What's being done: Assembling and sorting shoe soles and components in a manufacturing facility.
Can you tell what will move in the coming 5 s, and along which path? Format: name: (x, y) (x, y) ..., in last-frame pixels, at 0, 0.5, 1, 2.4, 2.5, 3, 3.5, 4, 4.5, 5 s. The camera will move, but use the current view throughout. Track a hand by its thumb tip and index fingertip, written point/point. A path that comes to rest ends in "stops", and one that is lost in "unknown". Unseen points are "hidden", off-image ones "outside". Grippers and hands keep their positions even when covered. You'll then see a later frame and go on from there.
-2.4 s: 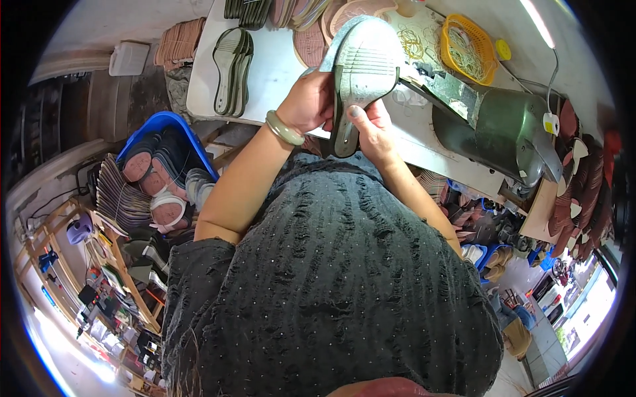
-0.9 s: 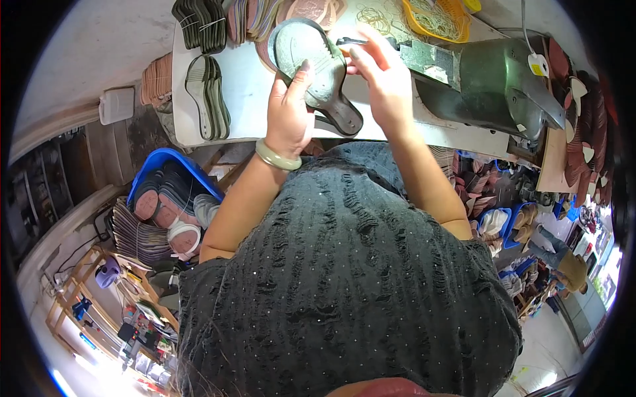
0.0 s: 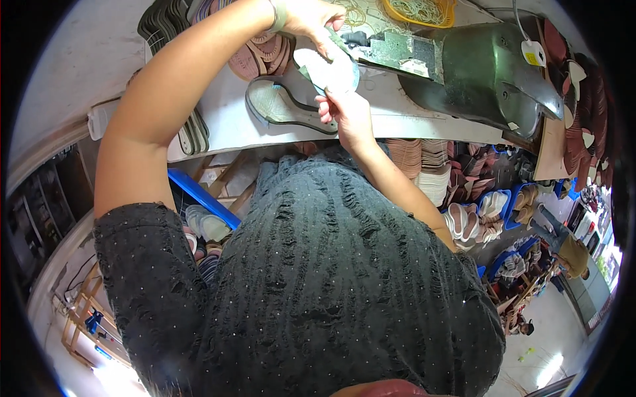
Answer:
grey-green shoe sole with dark rim: (323, 66) (306, 40) (310, 72) (164, 118) (167, 129) stops
grey-green shoe sole with dark rim: (286, 107) (286, 107) (286, 107) (289, 102) (291, 102) (277, 83) (280, 80) (332, 65) (371, 64) (352, 70)
left hand: (337, 56)/(340, 36) (325, 33)/(338, 27) (319, 55)/(314, 35) (204, 105)/(174, 98) (233, 111)/(210, 99) (227, 95)/(242, 84) (237, 78)/(270, 71) (296, 48)/(334, 41) (334, 63)/(343, 41) (334, 64)/(354, 57)
right hand: (328, 91)/(319, 97) (336, 55)/(325, 67) (338, 66)/(330, 78) (316, 122)/(311, 96) (315, 123)/(309, 96) (286, 126)/(286, 91) (285, 125)/(289, 108) (342, 133)/(345, 76) (426, 80)/(428, 63) (378, 89)/(389, 89)

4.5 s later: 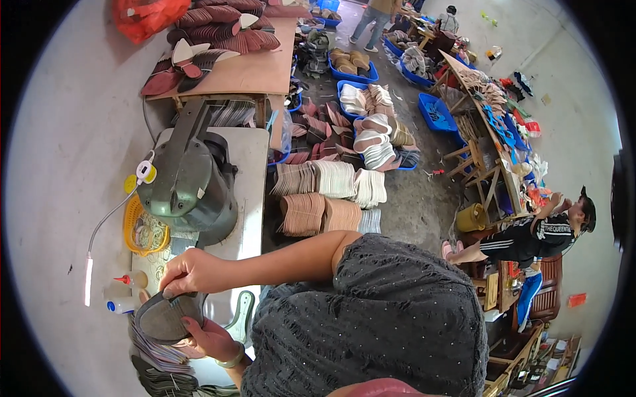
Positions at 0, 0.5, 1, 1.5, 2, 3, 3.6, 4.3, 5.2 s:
grey-green shoe sole with dark rim: (174, 316) (183, 317) (213, 322) (193, 309) (180, 318) (197, 315) (210, 375) (219, 378) (219, 378)
grey-green shoe sole with dark rim: (238, 320) (238, 320) (238, 320) (238, 320) (238, 320) (238, 320) (233, 323) (197, 338) (197, 342)
left hand: (182, 323)/(172, 311) (185, 319)/(183, 302) (219, 329)/(213, 320) (190, 308)/(175, 297) (179, 312)/(173, 303) (186, 311)/(177, 317) (223, 364)/(208, 374) (197, 365)/(198, 345) (199, 345)/(193, 335)
right hand: (172, 295)/(165, 291) (189, 308)/(189, 301) (218, 305)/(225, 307) (211, 306)/(221, 314) (192, 302)/(201, 311) (219, 314)/(215, 314) (250, 315)/(232, 315) (232, 345)/(226, 343) (199, 332)/(187, 328)

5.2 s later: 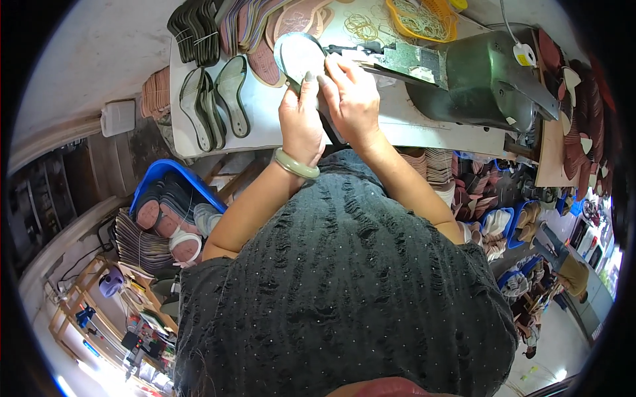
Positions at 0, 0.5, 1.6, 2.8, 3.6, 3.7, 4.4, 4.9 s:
grey-green shoe sole with dark rim: (308, 74) (333, 88) (327, 43) (272, 111) (234, 121) stops
wooden stool: hidden hidden hidden hidden (313, 243) (316, 243) (316, 267) (318, 271)
left hand: (306, 78)/(313, 67) (333, 84)/(323, 76) (340, 41)/(344, 36) (253, 124)/(252, 123) (321, 249)/(316, 261) (323, 253)/(321, 267) (313, 250)/(293, 264) (298, 291)/(291, 297)
right hand: (326, 79)/(331, 62) (363, 95)/(357, 100) (358, 61)/(346, 72) (297, 130)/(293, 121) (292, 163)/(286, 162) (297, 168)/(292, 167) (322, 154)/(320, 153) (308, 150)/(304, 146)

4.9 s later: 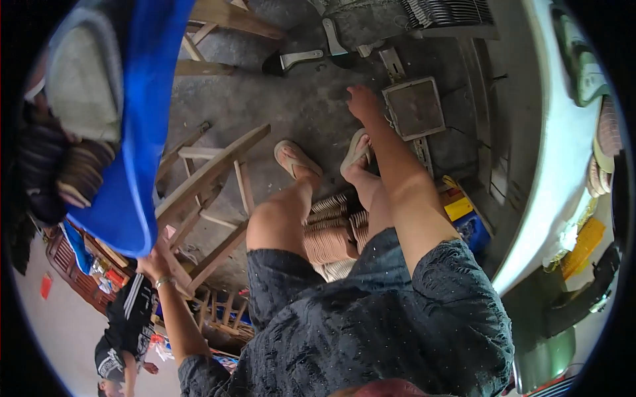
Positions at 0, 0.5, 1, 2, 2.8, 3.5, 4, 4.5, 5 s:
grey-green shoe sole with black toe lining: (336, 44) (336, 44) (315, 50) (300, 75) hidden hidden hidden hidden hidden
grey-green shoe sole with black toe lining: (292, 61) (292, 61) (292, 61) (295, 58) (598, 157) (597, 189) (602, 153) stops
wooden stool: (194, 233) (182, 218) (179, 220) (186, 214) (195, 239) hidden hidden hidden hidden
left hand: (151, 239)/(137, 235) (139, 246)/(122, 241) (135, 252)/(122, 246) (152, 248)/(130, 244) (207, 228)/(183, 209) (592, 211)/(571, 179) unknown
right hand: (348, 100)/(349, 89) (347, 75)/(348, 73) (302, 83)/(303, 80) (304, 101)/(318, 89) (501, 260)/(546, 233) (582, 254)/(590, 219) unknown

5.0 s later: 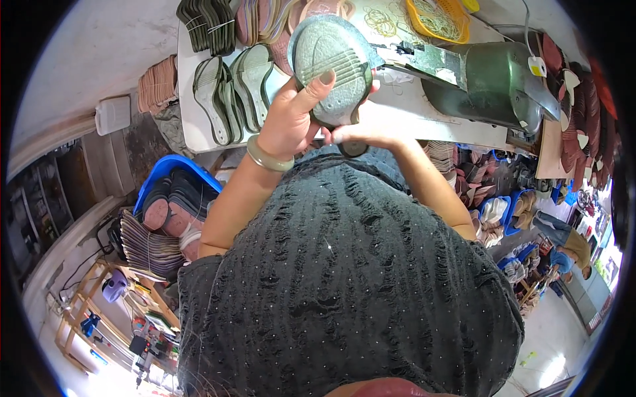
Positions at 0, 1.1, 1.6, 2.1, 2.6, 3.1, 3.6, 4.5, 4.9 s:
grey-green shoe sole with black toe lining: (335, 79) (356, 93) (370, 83) (368, 73) (373, 51) (354, 46) (365, 71) (307, 81) (296, 88)
left hand: (327, 69)/(356, 63) (356, 83)/(361, 71) (363, 88)/(363, 87) (371, 62)/(380, 42) (385, 43)/(386, 33) (356, 43)/(356, 35) (372, 53)/(358, 37) (281, 77)/(294, 74) (271, 85)/(283, 81)
right hand: (333, 136)/(329, 124) (377, 100)/(379, 83) (401, 93)/(397, 77) (372, 93)/(363, 101) (383, 72)/(376, 80) (383, 56)/(373, 68) (356, 90)/(354, 94) (313, 103)/(316, 100) (303, 115)/(306, 110)

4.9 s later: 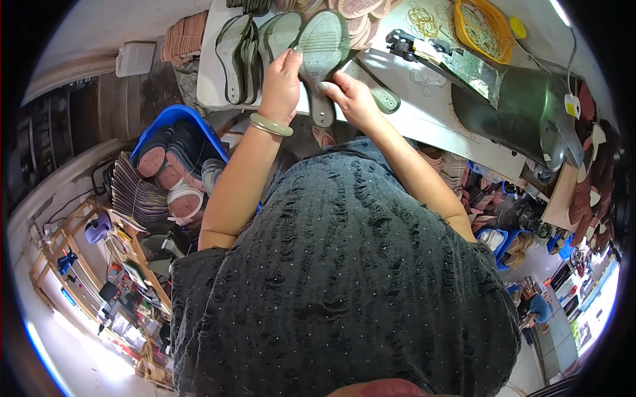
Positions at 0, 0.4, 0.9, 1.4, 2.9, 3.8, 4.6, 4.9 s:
grey-green shoe sole with black toe lining: (321, 60) (267, 37) (268, 47) stops
grey-green shoe sole with black toe lining: (373, 87) (350, 71) (363, 79) (386, 81) (397, 81) (420, 32) (411, 62) (403, 57)
left hand: (295, 50)/(310, 50) (266, 39)/(252, 22) (315, 58)/(347, 67) (353, 64)/(370, 73) (386, 73)/(382, 65) (425, 32)/(429, 29) (407, 47)/(394, 28) (394, 42)/(380, 27)
right hand: (322, 89)/(326, 85) (361, 88)/(371, 67) (338, 111)/(336, 105) (343, 111)/(346, 107) (423, 100)/(413, 97) (416, 57)/(401, 63) (386, 82)/(384, 79) (387, 85)/(385, 77)

